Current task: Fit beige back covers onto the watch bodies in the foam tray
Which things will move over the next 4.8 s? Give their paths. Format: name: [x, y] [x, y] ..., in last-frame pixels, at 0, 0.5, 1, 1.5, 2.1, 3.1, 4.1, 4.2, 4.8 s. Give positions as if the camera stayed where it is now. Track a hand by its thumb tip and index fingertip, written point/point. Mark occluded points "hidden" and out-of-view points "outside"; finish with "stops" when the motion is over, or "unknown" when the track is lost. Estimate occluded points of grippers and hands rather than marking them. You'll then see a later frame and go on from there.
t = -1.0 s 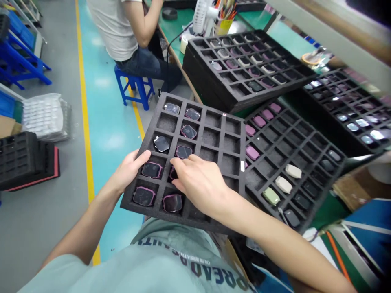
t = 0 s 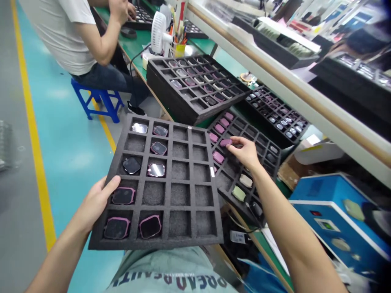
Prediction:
small black foam tray: [162, 183] [167, 185] [165, 192] [164, 190] [165, 188] [160, 188] stops
purple watch body: [225, 142] [226, 143] [226, 143] [226, 143] [226, 143] [226, 143] [226, 143] [226, 143] [232, 135]
purple watch body: [159, 147] [160, 150] [153, 149] [239, 130] [232, 135] stops
purple watch body: [117, 228] [119, 231] [117, 237] [120, 228] [122, 228] [116, 228] stops
left hand: [130, 177]/[128, 176] [127, 177]/[128, 177] [125, 181]/[124, 178] [131, 180]/[128, 177] [134, 179]/[128, 175] [133, 185]/[124, 178] stops
right hand: [227, 146]/[229, 141] [199, 155]/[196, 147] [154, 151]/[154, 147] [237, 127]/[239, 124] [239, 140]/[238, 133] [240, 131]/[233, 124] [234, 141]/[232, 136] [227, 146]/[228, 141] [243, 135]/[233, 122]

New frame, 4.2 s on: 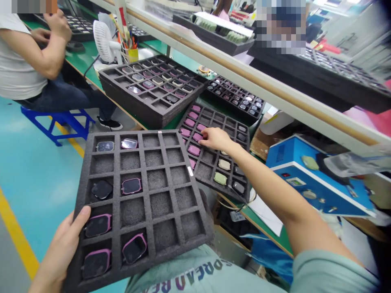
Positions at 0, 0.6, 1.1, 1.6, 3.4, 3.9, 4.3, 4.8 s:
small black foam tray: [141, 203] [141, 205] [141, 203] [151, 200] hidden hidden [150, 199] [153, 203]
purple watch body: [198, 137] [202, 130] [202, 132] [200, 141] stops
purple watch body: [129, 144] [129, 144] [131, 144] [135, 145] [208, 113] [205, 124] stops
purple watch body: [131, 186] [132, 187] [133, 186] [137, 188] hidden hidden [140, 187] [145, 190]
purple watch body: [97, 225] [98, 225] [99, 224] [104, 228] hidden hidden [106, 223] [111, 227]
purple watch body: [134, 248] [135, 248] [135, 248] [140, 251] hidden hidden [140, 249] [142, 255]
purple watch body: [96, 264] [97, 263] [98, 261] [102, 267] hidden hidden [102, 260] [105, 265]
black watch body: [101, 190] [102, 190] [104, 189] [107, 191] hidden hidden [111, 188] [116, 192]
pale green watch body: [105, 146] [106, 147] [107, 147] [109, 148] hidden hidden [114, 146] [116, 154]
right hand: [201, 141]/[200, 136] [210, 127]/[199, 117] [203, 138]/[205, 125] [151, 146]/[147, 141] [206, 116]/[208, 109] [217, 119]/[218, 114] [202, 126]/[202, 119] [177, 145]/[175, 136]

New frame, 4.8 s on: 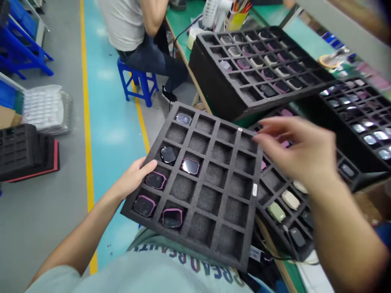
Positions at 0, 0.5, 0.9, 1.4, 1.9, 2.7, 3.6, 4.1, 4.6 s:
small black foam tray: [197, 183] [197, 185] [193, 180] [195, 178] [191, 179] [205, 191] [194, 186] [182, 179] [173, 174]
purple watch body: [191, 166] [194, 167] [259, 144] [327, 115] [313, 122] stops
purple watch body: [155, 180] [157, 184] [155, 179] [154, 176] [153, 177] [155, 189] [238, 156] [287, 177] [268, 188]
purple watch body: [172, 217] [174, 223] [172, 217] [173, 211] [171, 212] [177, 233] [175, 224] [164, 218] [155, 213]
purple watch body: [144, 205] [145, 211] [144, 205] [147, 197] [144, 200] [147, 220] [145, 213] [136, 208] [129, 203]
black watch body: [168, 154] [170, 156] [168, 153] [167, 150] [164, 152] [169, 162] [167, 158] [158, 153] [149, 149]
pale green watch body: [183, 119] [186, 118] [184, 114] [185, 112] [182, 115] [182, 125] [183, 118] [176, 113] [170, 109]
left hand: [161, 161]/[162, 160] [162, 163]/[165, 161] [162, 158]/[163, 157] [166, 163]/[160, 155] [162, 155]/[161, 155] [159, 167]/[161, 174] [162, 163]/[163, 166] unknown
right hand: [254, 139]/[257, 127] [198, 173]/[195, 165] [264, 148]/[249, 137] [320, 109]/[316, 111] [334, 106]/[328, 107] [162, 192]/[163, 193] [248, 161]/[232, 150] [294, 181]/[283, 174] [295, 184]/[283, 176]

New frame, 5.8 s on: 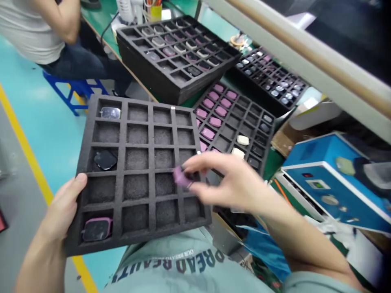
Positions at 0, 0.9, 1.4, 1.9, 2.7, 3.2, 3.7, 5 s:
small black foam tray: [142, 171] [154, 166] [154, 169] [149, 170] [146, 172] [152, 177] [152, 184] [159, 185]
purple watch body: [182, 178] [221, 145] [221, 145] [221, 145] [221, 145] [221, 145] [221, 145] hidden
purple watch body: [97, 230] [105, 224] hidden hidden [229, 130] [226, 132] stops
black watch body: [105, 160] [114, 158] [113, 167] [109, 159] [114, 155] [112, 163] [103, 154] hidden
pale green watch body: [111, 113] [116, 117] [109, 129] [114, 116] [117, 113] [111, 119] [120, 113] [125, 120]
left hand: [101, 174]/[104, 168] [104, 173]/[112, 173] [101, 176]/[111, 184] [108, 173]/[108, 177] [111, 172]/[112, 168] [102, 173]/[113, 171] [111, 174]/[114, 168] [110, 176]/[119, 170]
right hand: [192, 181]/[182, 167] [213, 141]/[210, 135] [108, 242]/[111, 242] [98, 234]/[106, 239] [230, 130]/[230, 129] [143, 146]/[141, 146] [100, 160]/[104, 144] [131, 120]/[131, 120]

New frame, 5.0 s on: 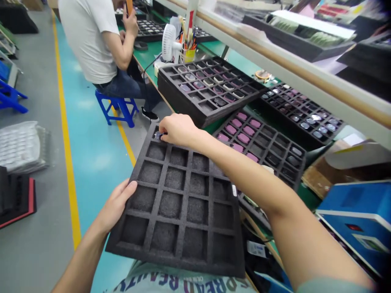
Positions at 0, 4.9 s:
pale green watch body: [158, 135] [293, 131]

